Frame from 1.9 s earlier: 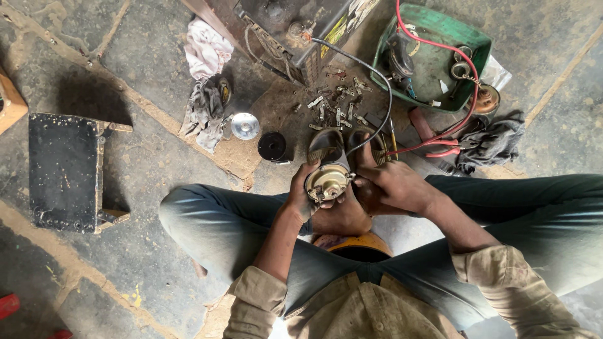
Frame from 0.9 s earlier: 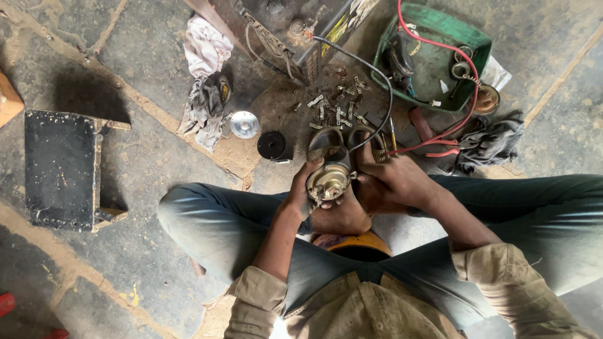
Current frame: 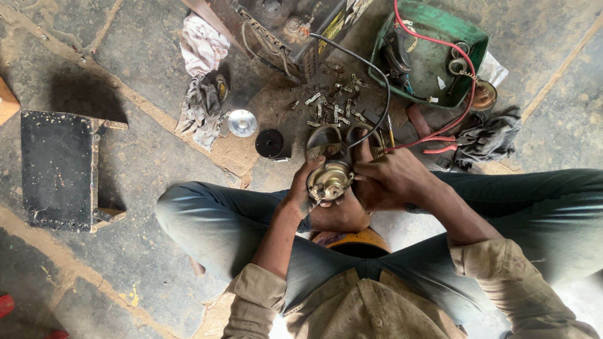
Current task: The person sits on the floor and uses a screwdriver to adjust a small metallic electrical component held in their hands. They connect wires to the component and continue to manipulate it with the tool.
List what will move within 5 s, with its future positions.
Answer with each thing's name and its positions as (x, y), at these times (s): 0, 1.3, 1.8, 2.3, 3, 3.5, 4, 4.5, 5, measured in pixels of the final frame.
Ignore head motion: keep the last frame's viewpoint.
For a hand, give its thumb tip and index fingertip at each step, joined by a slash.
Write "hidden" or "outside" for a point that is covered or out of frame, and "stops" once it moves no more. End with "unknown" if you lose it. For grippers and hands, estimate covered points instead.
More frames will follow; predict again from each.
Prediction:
round metal horn component: (330, 181) (329, 180) (333, 181) (337, 180) (338, 186) (337, 188) (333, 187) (323, 168) (320, 168)
left hand: (320, 156)/(339, 169) (314, 156)/(334, 164) (321, 161)/(337, 168) (325, 162)/(338, 165) (334, 169)/(347, 178) (339, 167)/(348, 169) (336, 164)/(343, 166) (301, 159)/(329, 156) (295, 163)/(320, 157)
right hand: (372, 200)/(357, 168) (355, 181)/(359, 176) (376, 185)/(363, 168) (363, 174)/(354, 159) (370, 184)/(356, 168) (364, 188)/(352, 175) (366, 193)/(354, 174) (321, 202)/(316, 202) (324, 195)/(316, 201)

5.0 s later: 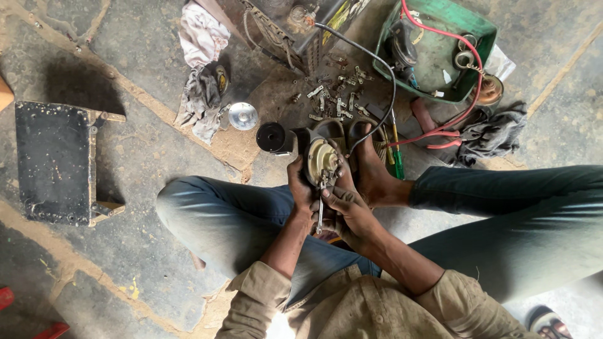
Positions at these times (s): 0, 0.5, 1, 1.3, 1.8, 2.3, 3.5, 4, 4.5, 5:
small silver wrench: (320, 211) (328, 208) (335, 201) (342, 191) (341, 179) hidden hidden hidden hidden hidden
red wire: (481, 71) (481, 71) (481, 71) (481, 71) (481, 71) (481, 71) (464, 76) (466, 77) stops
black wire: (391, 73) (391, 73) (391, 73) (391, 73) (391, 73) (391, 73) (391, 72) (405, 71) stops
left hand: (296, 157)/(321, 152) (295, 158)/(326, 150) (287, 152)/(326, 142) (286, 150)/(326, 143) (294, 149)/(332, 149) (306, 149)/(321, 142) (307, 140)/(338, 139) (317, 147)/(333, 146) (326, 155)/(331, 147) (328, 154)/(334, 143)
right hand: (326, 191)/(318, 196) (326, 190)/(319, 200) (333, 190)/(326, 195) (338, 179)/(335, 186) (340, 183)/(339, 174) (386, 154)/(394, 151) (378, 119)/(374, 126) (382, 116)/(374, 122) stops

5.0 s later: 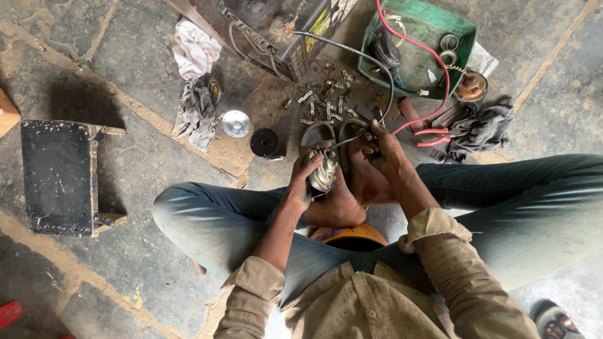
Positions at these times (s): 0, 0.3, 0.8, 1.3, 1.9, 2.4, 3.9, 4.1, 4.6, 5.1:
red wire: (447, 77) (447, 78) (452, 84) (455, 94) (454, 94) stops
black wire: (388, 73) (389, 74) (377, 78) (371, 79) (371, 79) (371, 78) (368, 79) stops
left hand: (320, 156)/(326, 146) (320, 157)/(325, 146) (311, 153)/(320, 146) (306, 150)/(315, 144) stops
right hand: (375, 118)/(368, 126) (375, 118)/(368, 125) (379, 122)/(375, 123) (327, 146)/(329, 140) (327, 147)/(329, 142) (327, 147)/(328, 143) (326, 148)/(327, 143) (326, 147)/(329, 142) (327, 146)/(331, 140) (332, 146)/(335, 140)

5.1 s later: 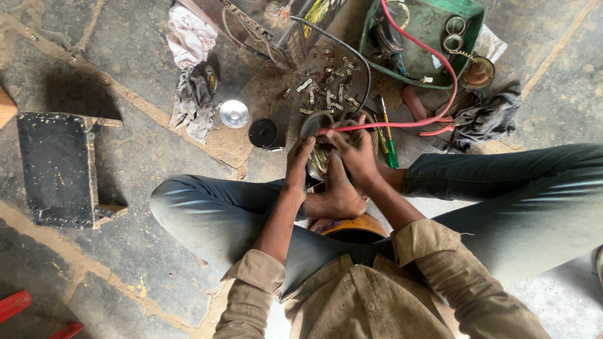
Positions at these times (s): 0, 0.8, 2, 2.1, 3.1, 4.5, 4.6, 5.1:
round metal horn component: (320, 160) (314, 158) (311, 160) (311, 160) (311, 163) (312, 169) stops
small yellow-shaft screwdriver: (383, 140) hidden (344, 163) (343, 163) (343, 164) (343, 172) stops
red wire: (455, 82) (456, 61) stops
left hand: (310, 141)/(315, 138) (307, 138)/(315, 137) (304, 140)/(314, 139) (305, 140)/(314, 139) (308, 143)/(316, 141) (311, 152)/(317, 147) stops
right hand: (333, 136)/(336, 130) (382, 133)/(382, 126) (355, 173)/(349, 155) (354, 173)/(350, 155) (354, 170)/(357, 158) (353, 179)/(355, 165) stops

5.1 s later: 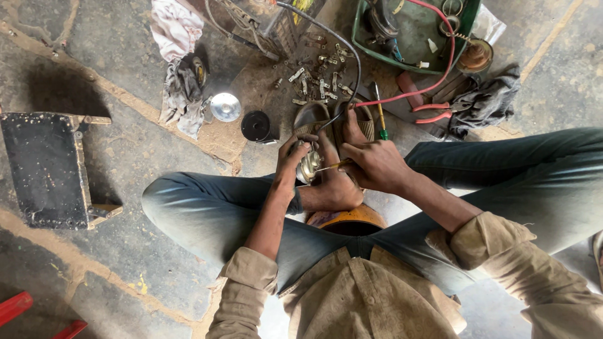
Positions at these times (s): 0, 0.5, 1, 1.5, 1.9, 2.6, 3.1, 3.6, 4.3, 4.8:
small yellow-shaft screwdriver: (339, 166) (338, 170) (341, 163) (394, 103) (357, 121) (345, 127) stops
red wire: (452, 45) (452, 45) (452, 45) (453, 41) (454, 68) (453, 70) (449, 71) (454, 69) stops
left hand: (308, 147)/(315, 140) (309, 150)/(315, 142) (306, 141)/(313, 134) (312, 135)/(317, 132) stops
right hand: (346, 171)/(350, 155) (346, 173)/(348, 161) (350, 163)/(346, 158) (376, 98)/(375, 111) (337, 121)/(338, 124) (325, 129)/(326, 126) stops

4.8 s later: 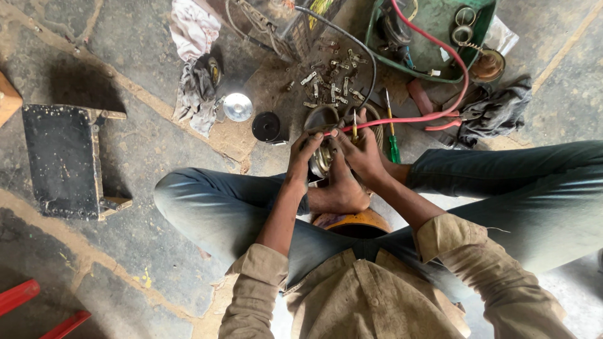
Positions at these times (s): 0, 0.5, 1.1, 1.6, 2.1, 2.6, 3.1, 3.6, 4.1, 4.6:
small yellow-shaft screwdriver: (355, 130) (375, 138) (342, 166) (340, 166) (340, 167) (344, 170) (375, 148) (395, 128) (359, 132) (356, 136)
red wire: (466, 77) (457, 71) (465, 63) (465, 63) (465, 63) (465, 63) (464, 63) (456, 67) (455, 81) (457, 80)
right hand: (335, 133)/(336, 133) (360, 134)/(357, 142) (352, 174)/(339, 158) (348, 171)/(346, 160) (344, 174)/(347, 164) (342, 173)/(347, 166) (359, 152)/(362, 152) (379, 123)/(378, 124) (335, 137)/(335, 139) (332, 140)/(332, 139)

